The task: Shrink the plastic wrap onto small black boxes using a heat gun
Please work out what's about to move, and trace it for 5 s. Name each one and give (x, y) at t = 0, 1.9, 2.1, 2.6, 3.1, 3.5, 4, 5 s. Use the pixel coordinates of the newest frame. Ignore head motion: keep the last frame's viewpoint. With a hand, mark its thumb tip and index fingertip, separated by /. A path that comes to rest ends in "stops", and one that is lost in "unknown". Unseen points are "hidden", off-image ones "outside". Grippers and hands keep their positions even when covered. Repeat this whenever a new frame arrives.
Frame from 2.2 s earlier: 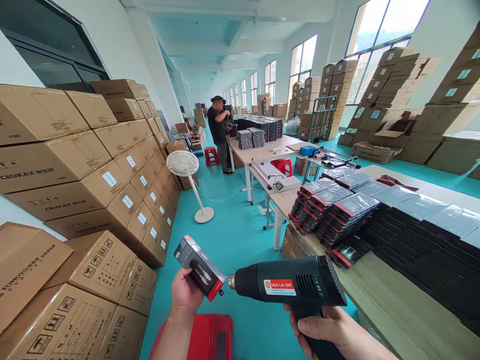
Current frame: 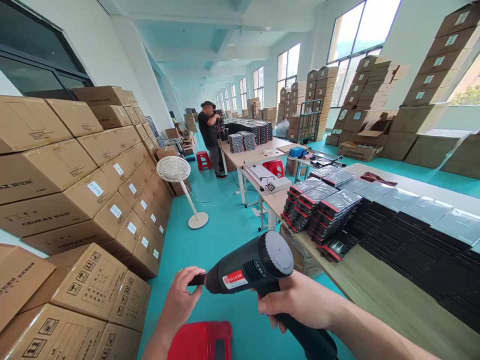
black heat gun: (251, 268) (288, 285) (286, 269) (259, 323) (267, 310) (273, 270) (261, 263) (250, 278)
small black plastic-wrapped box: (198, 279) (203, 330) (211, 328) (204, 304) (207, 294) (217, 283) (216, 293) (217, 317)
left hand: (203, 285)/(200, 275) (194, 284)/(221, 282) (204, 285)/(230, 288) (200, 278)/(204, 290) (212, 280)/(201, 273) (220, 297)/(215, 273) (216, 303)/(218, 275) (213, 281)/(226, 284)
right hand: (265, 305)/(266, 300) (291, 303)/(285, 306) (286, 285)/(279, 288) outside (274, 355)/(273, 351) (275, 301)/(273, 299) (270, 293)/(268, 287) (266, 314)/(262, 307)

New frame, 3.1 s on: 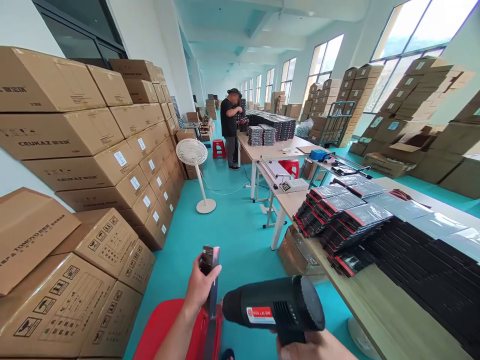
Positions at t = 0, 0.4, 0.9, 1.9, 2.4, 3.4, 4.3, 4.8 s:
black heat gun: (274, 305) (287, 268) (275, 259) (263, 271) (276, 246) (264, 261) (273, 293) hidden
small black plastic-wrapped box: (211, 275) (222, 267) (219, 277) (219, 299) (215, 292) (216, 291) (203, 278) (211, 275)
left hand: (218, 264)/(207, 254) (223, 281)/(221, 257) (218, 285)/(224, 260) (218, 265)/(231, 270) (217, 266)/(227, 273) (213, 259)/(225, 262) (191, 272)/(199, 264) (210, 276)/(211, 261)
right hand: (278, 350)/(276, 346) (287, 299)/(282, 296) (284, 291)/(279, 283) (277, 310)/(273, 302) (272, 278)/(269, 269) (271, 304)/(272, 304) (270, 339)/(272, 341) unknown

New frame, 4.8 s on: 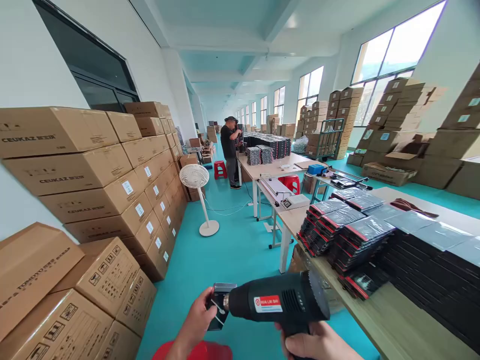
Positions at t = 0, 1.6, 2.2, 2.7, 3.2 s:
black heat gun: hidden (283, 317) (264, 286) (298, 314) (281, 294)
small black plastic-wrapped box: (218, 305) (207, 301) (218, 321) (224, 348) (229, 344)
left hand: (218, 306)/(218, 289) (200, 296)/(199, 290) (218, 301)/(223, 294) (222, 313)/(237, 303) (228, 312)/(241, 310)

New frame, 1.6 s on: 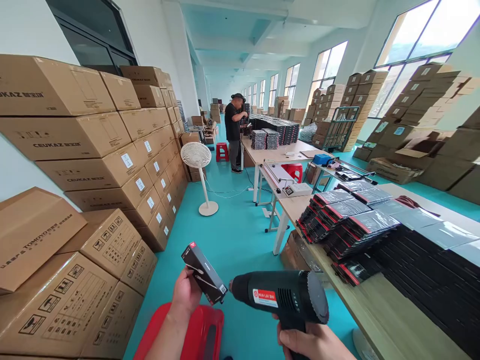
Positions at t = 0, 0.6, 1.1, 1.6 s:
black heat gun: (279, 294) (264, 265) (293, 292) (279, 274)
small black plastic-wrapped box: (204, 273) (213, 291) (218, 314) (223, 311)
left hand: (197, 268)/(196, 263) (214, 274)/(219, 268) (218, 285)/(232, 277) (223, 284)/(235, 283)
right hand: (281, 331)/(273, 325) (265, 312)/(269, 315) (293, 327)/(290, 322) (278, 304)/(276, 297)

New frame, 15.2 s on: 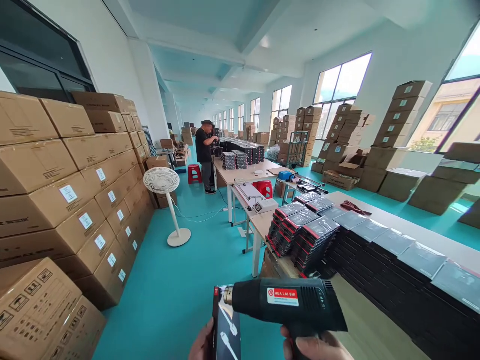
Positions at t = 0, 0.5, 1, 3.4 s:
black heat gun: hidden (310, 286) (269, 350) hidden
small black plastic-wrapped box: (227, 328) (227, 313) (220, 311) (182, 312)
left hand: (220, 311)/(231, 307) (219, 297)/(230, 301) (214, 295)/(229, 293) (167, 307)/(177, 295)

